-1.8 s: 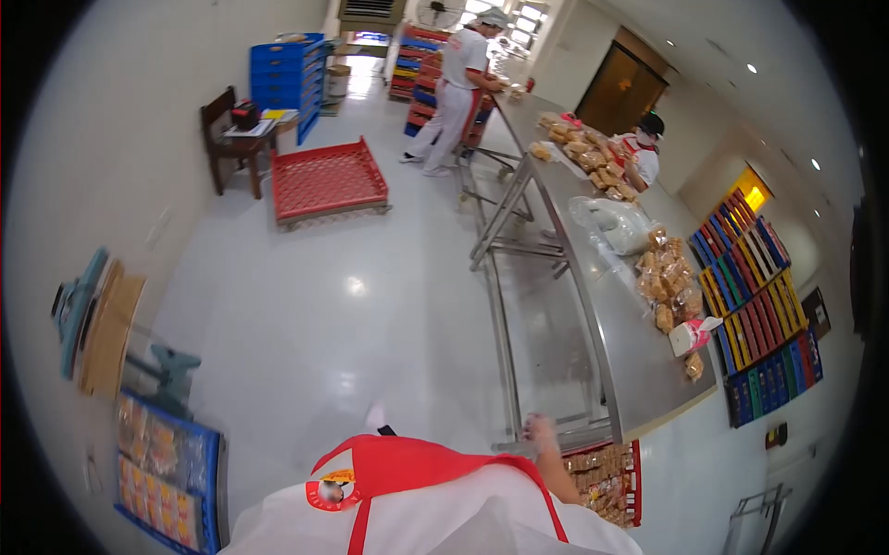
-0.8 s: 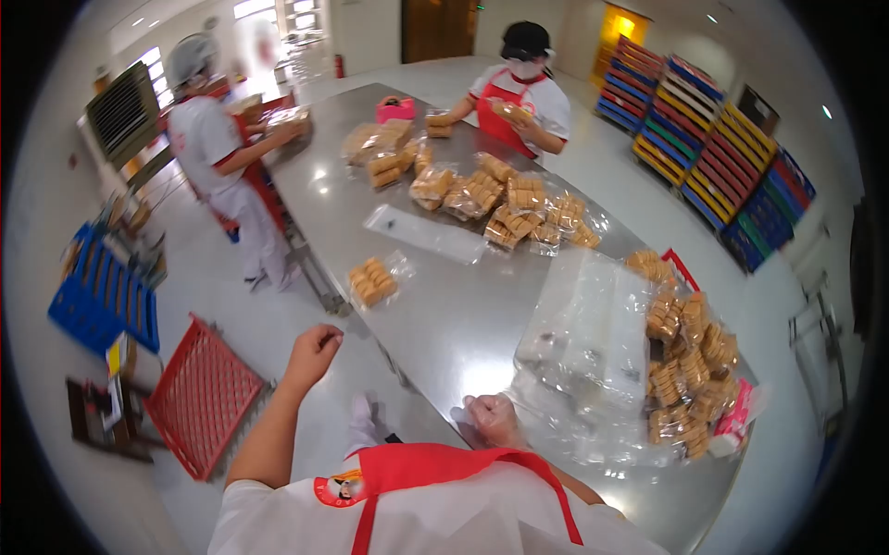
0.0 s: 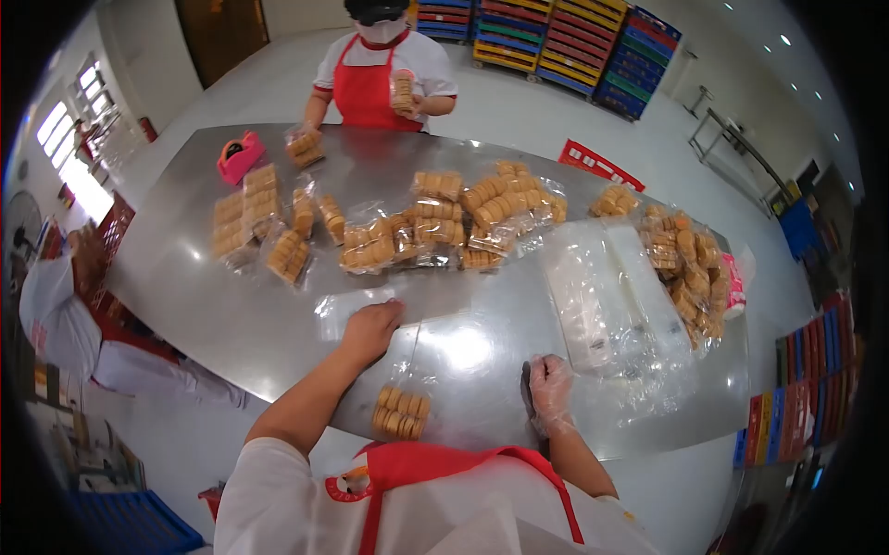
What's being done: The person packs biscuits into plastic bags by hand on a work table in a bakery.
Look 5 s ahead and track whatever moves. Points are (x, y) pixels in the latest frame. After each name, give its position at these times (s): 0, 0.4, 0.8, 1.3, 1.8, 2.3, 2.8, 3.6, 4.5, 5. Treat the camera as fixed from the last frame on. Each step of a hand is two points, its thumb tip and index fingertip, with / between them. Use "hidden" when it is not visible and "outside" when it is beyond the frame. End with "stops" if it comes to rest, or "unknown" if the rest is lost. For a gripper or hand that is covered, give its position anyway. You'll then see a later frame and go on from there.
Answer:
long clear plastic bag: (389, 305) (395, 307) (437, 363) (342, 436) (293, 431) (310, 429) (360, 469) (434, 437) (456, 449) (501, 483)
left hand: (402, 324)/(399, 306) (393, 332)/(392, 322) (404, 388)/(405, 375) (289, 366)/(313, 380) (242, 382)/(265, 404) (251, 416)/(261, 431) (332, 489)/(324, 480) (386, 429)/(412, 433) (353, 422)/(375, 430) (338, 422)/(404, 402)
right hand: (538, 358)/(540, 369) (521, 356)/(527, 360) (471, 382)/(478, 363) (334, 449)/(346, 440) (294, 452)/(301, 450) (288, 412)/(283, 405) (340, 443)/(324, 437) (434, 411)/(435, 399) (432, 468)/(416, 437) (445, 535)/(451, 521)

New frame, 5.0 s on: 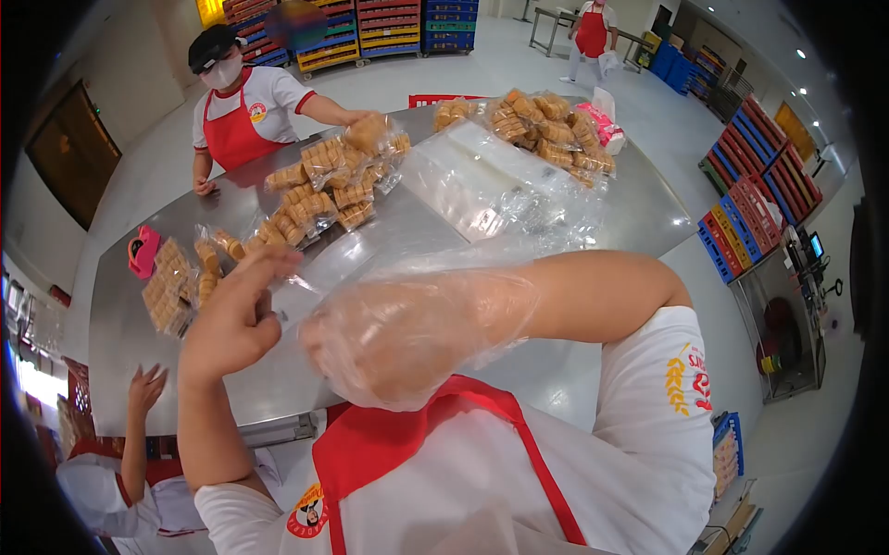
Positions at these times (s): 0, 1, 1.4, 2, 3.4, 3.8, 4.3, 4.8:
wrapped pack of round biscuits: (354, 360) (354, 360) (354, 360) (354, 360) (354, 360) (362, 326) (381, 351) (376, 353)
long clear plastic bag: (410, 319) (387, 305) (420, 311) (429, 315) (356, 270) stops
left hand: (257, 323)/(290, 280) (272, 294)/(265, 289) (299, 297)/(293, 290) (331, 304)/(337, 295) (331, 326)/(329, 334) (330, 309)/(333, 307) (358, 327)/(359, 330) (358, 329)/(356, 335)
right hand: (381, 380)/(377, 363) (349, 374)/(302, 278) (391, 351)/(360, 283) (365, 342)/(339, 285) (388, 271)/(388, 274) (383, 285)/(381, 283) (370, 317)/(372, 324) (364, 322)/(368, 328)

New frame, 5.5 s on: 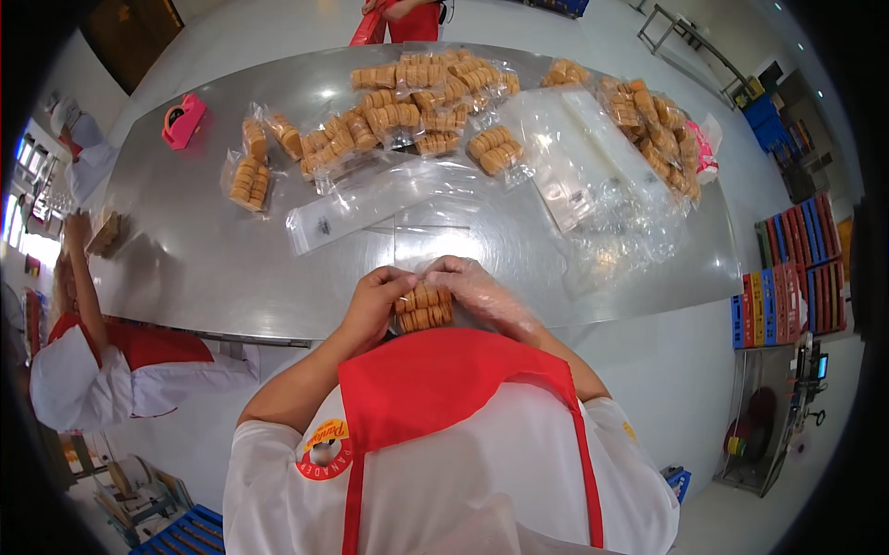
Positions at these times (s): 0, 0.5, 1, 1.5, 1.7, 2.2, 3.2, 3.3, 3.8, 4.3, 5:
wrapped pack of round biscuits: (422, 307) (421, 307) (423, 309) (426, 311) (424, 313) (418, 306) (532, 275) (532, 274) (530, 263) (532, 264) (479, 210)
long clear plastic bag: (424, 200) (424, 200) (424, 200) (424, 200) (424, 200) (424, 200) (424, 200) (424, 200) (426, 190) (395, 238) (390, 233)
left hand: (412, 277)/(412, 280) (402, 277)/(397, 286) (398, 289)/(410, 288) (426, 299)/(407, 296) (426, 308)/(407, 301) (422, 323)/(397, 306) (494, 220)/(499, 204) (490, 219)/(495, 205) (470, 212)/(469, 197) (387, 225)/(392, 210) (379, 242)/(403, 154)
right hand: (430, 277)/(428, 280) (428, 273)/(428, 280) (436, 280)/(428, 285) (433, 287)/(428, 291) (433, 287)/(429, 291) (429, 292)/(423, 290) (550, 272)/(537, 245) (551, 271)/(536, 242) (549, 257)/(534, 232) (549, 260)/(536, 233) (475, 258)/(478, 159)

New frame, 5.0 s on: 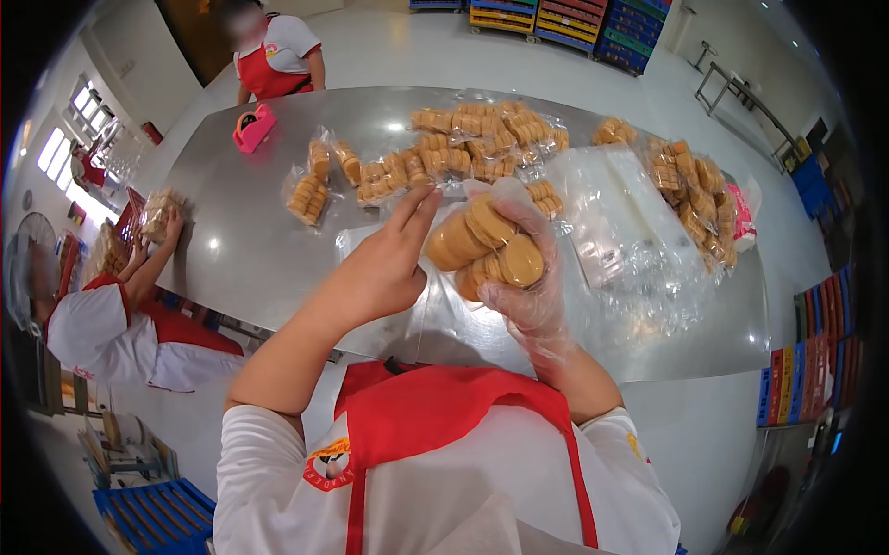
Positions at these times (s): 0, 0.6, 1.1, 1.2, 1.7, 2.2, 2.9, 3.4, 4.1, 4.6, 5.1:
wrapped pack of round biscuits: (483, 247) (485, 251) (523, 206) (513, 207) (393, 236) (412, 218) (446, 254) (436, 253) (441, 259) stops
long clear plastic bag: (424, 264) (451, 236) (519, 234) (512, 233) (415, 251) (442, 243) (472, 291) (464, 291) (472, 289) stops
wrapped pack of round biscuits: (307, 198) (307, 198) (307, 198) (307, 198) (307, 198) (307, 198) (307, 198) (307, 198) (307, 198) (338, 264) (375, 344)
left hand: (409, 268)/(440, 196) (493, 317)/(534, 271) (484, 377)/(509, 333) (439, 293)/(386, 219) (332, 243)/(337, 194) (398, 246)/(417, 231) (460, 321)/(464, 325) (460, 320)/(465, 325) (286, 194)/(273, 196) (307, 235)/(306, 232) (356, 313)/(360, 314)
right hand: (480, 290)/(495, 207) (501, 251)/(500, 224) (496, 227)/(528, 180) (473, 235)/(510, 182) (340, 269)/(307, 237) (389, 254)/(368, 216) (424, 268)/(415, 248) (449, 295)/(436, 269) (565, 312)/(558, 309) (569, 279)/(574, 267) (373, 304)/(370, 309)

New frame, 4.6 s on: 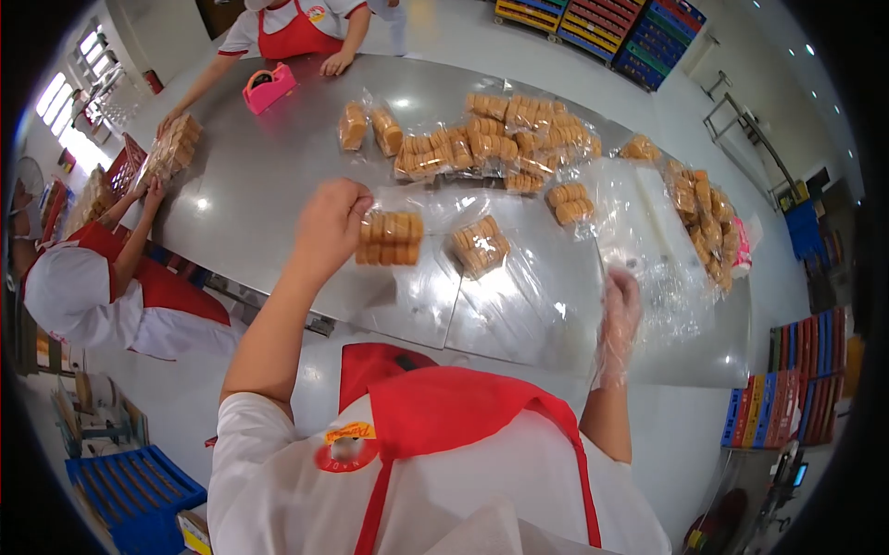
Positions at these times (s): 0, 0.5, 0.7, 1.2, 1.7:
wrapped pack of round biscuits: (389, 237) (416, 326) (404, 342) (404, 355) (396, 355)
left hand: (363, 201)/(363, 198) (406, 293)/(407, 294) (390, 305)/(391, 308) (400, 329)/(397, 324) (383, 326)/(380, 329)
right hand: (607, 282)/(611, 271) (432, 285)/(423, 290) (415, 305)/(407, 309) (407, 326)/(403, 323) (397, 323)/(393, 320)

